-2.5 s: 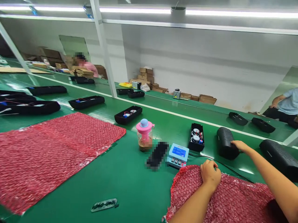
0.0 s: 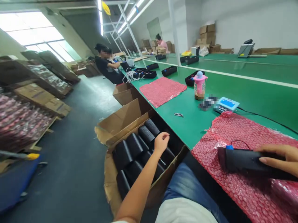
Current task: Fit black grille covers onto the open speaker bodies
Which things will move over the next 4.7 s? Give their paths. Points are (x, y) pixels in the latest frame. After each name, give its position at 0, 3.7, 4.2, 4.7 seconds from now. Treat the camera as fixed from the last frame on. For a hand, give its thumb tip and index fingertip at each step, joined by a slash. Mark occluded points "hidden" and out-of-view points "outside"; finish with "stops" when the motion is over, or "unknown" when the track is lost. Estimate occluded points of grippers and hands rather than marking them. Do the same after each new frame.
open black speaker body: (257, 163) hidden (251, 151) (266, 156)

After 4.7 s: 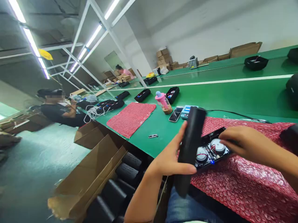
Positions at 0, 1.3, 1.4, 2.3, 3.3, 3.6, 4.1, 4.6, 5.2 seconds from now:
open black speaker body: (210, 152) (213, 151) (210, 151) (205, 166) (204, 164) (205, 163) (205, 164) (206, 164) (204, 162)
black grille cover: (190, 151) (223, 106) (221, 108) (206, 154) (203, 153) stops
left hand: (193, 170)/(191, 129) (199, 170)/(200, 164) (202, 179)/(200, 162) (195, 180)/(178, 148) (194, 174)/(178, 146) (194, 174)/(179, 146) (194, 174)/(183, 148) stops
right hand: (223, 142)/(221, 144) (237, 123)/(248, 94) (235, 126)/(244, 97) (230, 162)/(211, 137) (226, 160)/(209, 139) (227, 162)/(208, 138) (228, 161)/(208, 137) (227, 163)/(208, 137) (224, 116)/(222, 113)

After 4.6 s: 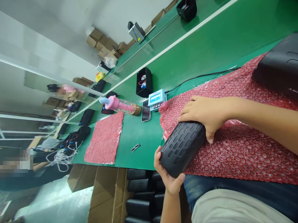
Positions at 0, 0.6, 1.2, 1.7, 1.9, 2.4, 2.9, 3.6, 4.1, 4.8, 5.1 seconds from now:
open black speaker body: (189, 157) (189, 152) (192, 150) (188, 141) (183, 135) (178, 126) (176, 125) (174, 124) (166, 128) (159, 132) (159, 130)
black grille cover: (184, 145) (185, 142) (187, 140) (182, 132) (177, 127) (171, 119) (170, 118) (168, 118) (160, 122) (156, 126) (156, 125)
open black speaker body: (144, 82) (144, 82) (144, 82) (144, 82) (144, 82) (144, 82) (144, 82) (144, 82) (144, 82) (156, 73) (156, 71)
left hand: (182, 175)/(158, 155) (182, 174)/(158, 155) (182, 173)/(161, 154) (190, 155)/(175, 142) (181, 143)/(164, 132) (172, 140)/(159, 124) (169, 140)/(158, 124) (169, 139)/(164, 125) (167, 139)/(167, 127) (156, 129)/(154, 123) (155, 128)/(154, 123)
right hand: (209, 143)/(181, 125) (172, 100)/(175, 93) (168, 129)/(174, 120) unknown

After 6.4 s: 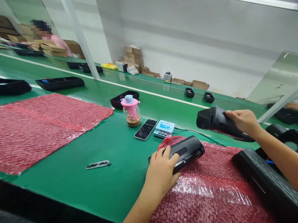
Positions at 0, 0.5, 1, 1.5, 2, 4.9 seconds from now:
open black speaker body: (181, 160) (185, 161) (189, 160) (190, 160) (191, 159) (192, 116)
black grille cover: (177, 151) (184, 152) (190, 151) (192, 151) (193, 151) (198, 112)
open black speaker body: (224, 124) (238, 210) (228, 203) (227, 199) (226, 194) hidden
left hand: (176, 172)/(176, 159) (177, 171)/(175, 158) (177, 169)/(175, 155) (177, 170)/(174, 157) (176, 172)/(177, 156) (196, 118)/(190, 108)
right hand: (225, 110)/(237, 122) (221, 208)/(233, 199) (227, 203)/(223, 203) unknown

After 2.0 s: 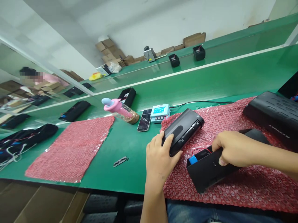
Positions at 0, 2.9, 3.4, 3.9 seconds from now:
open black speaker body: (183, 136) (184, 85) (200, 85) (200, 85)
black grille cover: (179, 128) (189, 76) (202, 76) (202, 76)
left hand: (177, 149)/(172, 136) (190, 84)/(178, 76) (209, 103)/(207, 103) (219, 166)/(215, 160)

